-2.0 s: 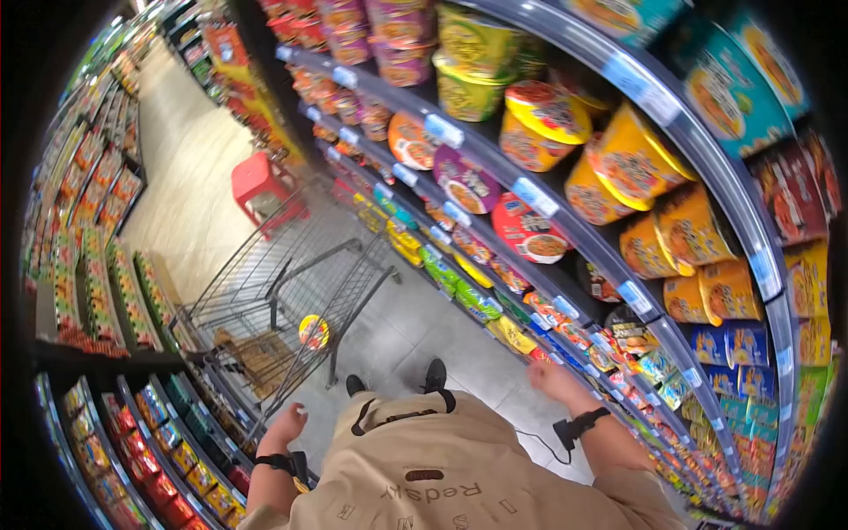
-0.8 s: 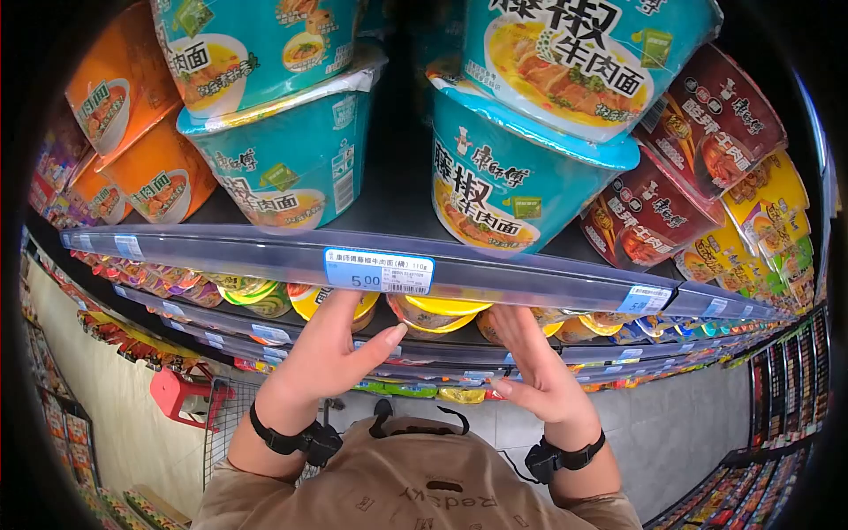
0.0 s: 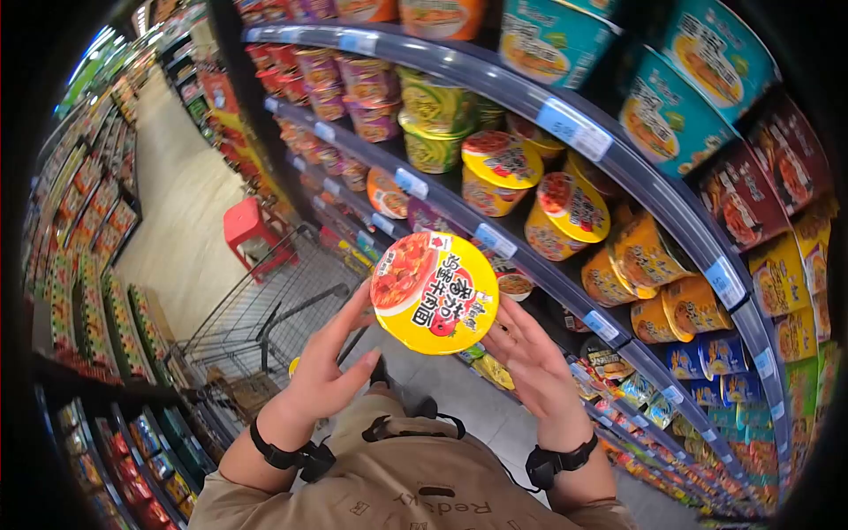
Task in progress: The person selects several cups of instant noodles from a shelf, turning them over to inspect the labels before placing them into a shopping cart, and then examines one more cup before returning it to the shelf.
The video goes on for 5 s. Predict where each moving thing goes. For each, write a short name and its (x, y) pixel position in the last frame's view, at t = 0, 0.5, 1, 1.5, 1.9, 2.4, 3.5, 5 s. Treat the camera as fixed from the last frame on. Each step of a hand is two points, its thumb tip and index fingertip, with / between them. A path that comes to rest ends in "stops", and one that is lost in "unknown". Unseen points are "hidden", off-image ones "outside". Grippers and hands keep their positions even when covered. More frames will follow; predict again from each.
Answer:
yellow tomato noodle cup: (435, 293) (271, 346) (226, 373) (281, 382) (289, 378) (287, 368) stops
left hand: (376, 356)/(369, 284) (242, 390)/(230, 347) (209, 392)/(208, 378) (273, 389)/(277, 393) (281, 382)/(281, 388) (275, 371)/(278, 371) (211, 416)/(209, 405) (454, 385)/(464, 362)
right hand: (508, 369)/(504, 297) (308, 361)/(303, 337) (231, 361)/(235, 358) (278, 368)/(284, 368) (290, 366)/(297, 370) (297, 361)/(301, 365) (283, 351)/(289, 347) (629, 472)/(623, 450)

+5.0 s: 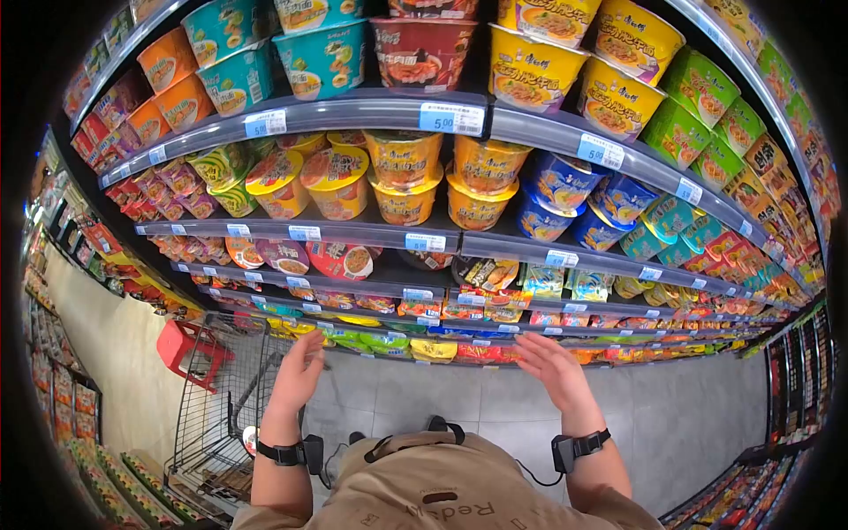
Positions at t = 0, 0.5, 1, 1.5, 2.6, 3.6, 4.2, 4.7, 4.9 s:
yellow and green braised beef noodle cup: (403, 158) (403, 158) (399, 166) (395, 161) (282, 381) (209, 486) (232, 454) (236, 442) (238, 443)
left hand: (320, 356)/(319, 333) (321, 267)/(322, 237) (355, 164)/(350, 133) (359, 168)/(353, 128) (284, 442)/(247, 400) (213, 510)/(200, 493) (232, 468)/(234, 465) (237, 454)/(240, 456) (238, 455)/(240, 457)
right hand: (547, 349)/(530, 335) (489, 279)/(477, 244) (438, 194)/(447, 153) (440, 198)/(444, 151) (345, 374)/(319, 350) (208, 467)/(214, 464) (223, 436)/(236, 438) (229, 427)/(238, 429) (232, 428)/(242, 430)

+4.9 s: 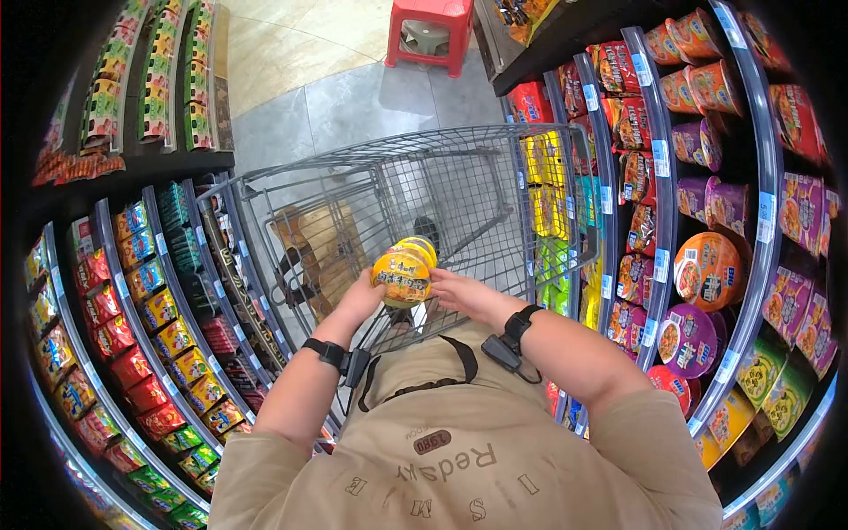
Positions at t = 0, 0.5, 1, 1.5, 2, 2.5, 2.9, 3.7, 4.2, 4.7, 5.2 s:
yellow and green braised beef noodle cup: (681, 486) (681, 486) (681, 486) (681, 486) (681, 486) (681, 486) (681, 486) (681, 486) (678, 497) (632, 514) (593, 516)
left hand: (383, 287)/(372, 268) (368, 299)/(355, 274) (305, 353)/(298, 325) (342, 398)/(346, 378) (438, 398)/(449, 384) (574, 449)/(587, 441) (619, 476)/(631, 469) (674, 481)/(696, 466) (664, 493)/(691, 482) (615, 519)/(639, 508) (564, 527)/(590, 513)
right hand: (432, 285)/(426, 272) (444, 287)/(439, 274) (522, 383)/(510, 363) (532, 465)/(527, 450) (549, 501)/(551, 488) (568, 520)/(574, 507) (601, 529)/(610, 514) (653, 504)/(675, 492) (644, 520)/(670, 504) (607, 529)/(632, 510) (574, 525)/(602, 510)

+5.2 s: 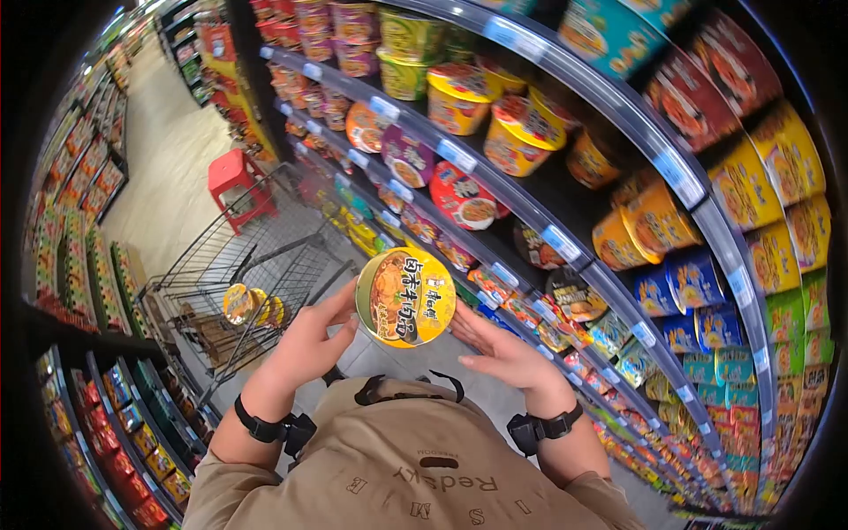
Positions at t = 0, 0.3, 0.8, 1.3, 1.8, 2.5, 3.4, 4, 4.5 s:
yellow and green braised beef noodle cup: (405, 297) (273, 291) (186, 280) (227, 250) (277, 265) (285, 280) stops
left hand: (352, 325)/(360, 280) (238, 326)/(239, 288) (169, 318)/(170, 292) (212, 266)/(213, 259) (265, 266)/(265, 275) (274, 279)/(273, 288) (186, 312)/(190, 308) (204, 289)/(210, 282) (272, 243)/(280, 236)

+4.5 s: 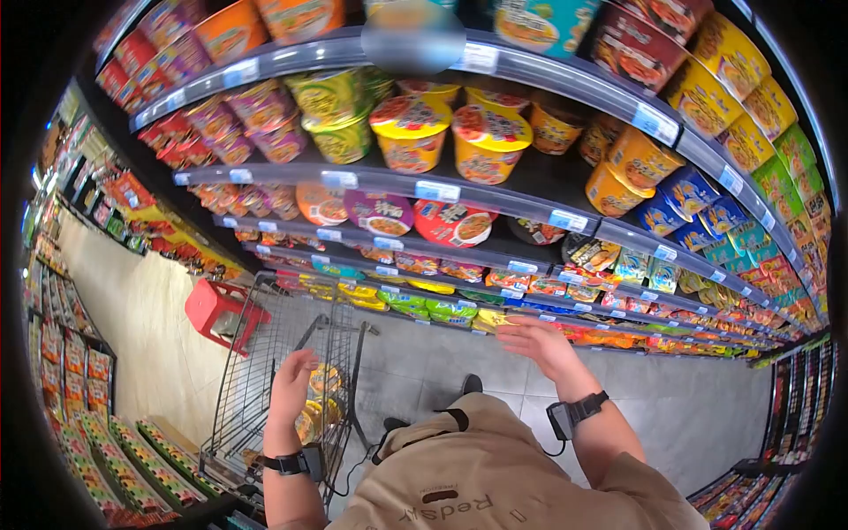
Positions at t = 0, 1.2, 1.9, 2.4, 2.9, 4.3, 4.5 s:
yellow tomato noodle cup: (489, 143) (489, 143) (519, 147) (513, 237) (405, 297) (278, 386) (295, 380)
left hand: (309, 365)/(312, 354) (456, 175)/(451, 142) (480, 178)/(476, 135) (479, 285)/(468, 236) (380, 358)/(359, 310) (274, 401)/(269, 394) (288, 392)/(287, 391)
right hand: (523, 326)/(508, 319) (580, 177)/(561, 154) (579, 189)/(561, 155) (584, 280)/(556, 243) (497, 313)/(457, 281) (276, 370)/(280, 369) (291, 366)/(298, 368)

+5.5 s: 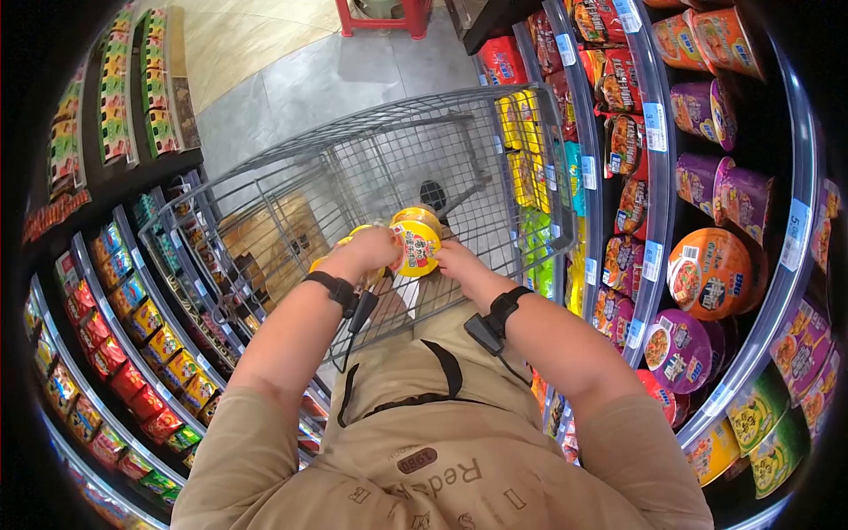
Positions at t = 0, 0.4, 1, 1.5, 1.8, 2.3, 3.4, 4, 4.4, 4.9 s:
yellow tomato noodle cup: (718, 453) (718, 453) (718, 453) (718, 453) (718, 453) (718, 453) (718, 453) (718, 453) (712, 456) (706, 479)
left hand: (399, 249)/(390, 248) (368, 245)/(367, 220) (242, 330)/(246, 335) (285, 327)/(273, 347) (366, 330)/(342, 351) (563, 410)/(535, 421) (650, 448)/(628, 458) (714, 481)/(721, 456) (719, 466)/(734, 435) (705, 496)/(728, 468)
right hand: (431, 252)/(427, 251) (444, 247)/(440, 238) (516, 326)/(520, 349) (579, 419)/(561, 437) (598, 477)/(581, 483) (610, 515)/(625, 495) (643, 517)/(663, 509) (673, 503)/(694, 494) (685, 491)/(711, 469) (680, 506)/(709, 485)

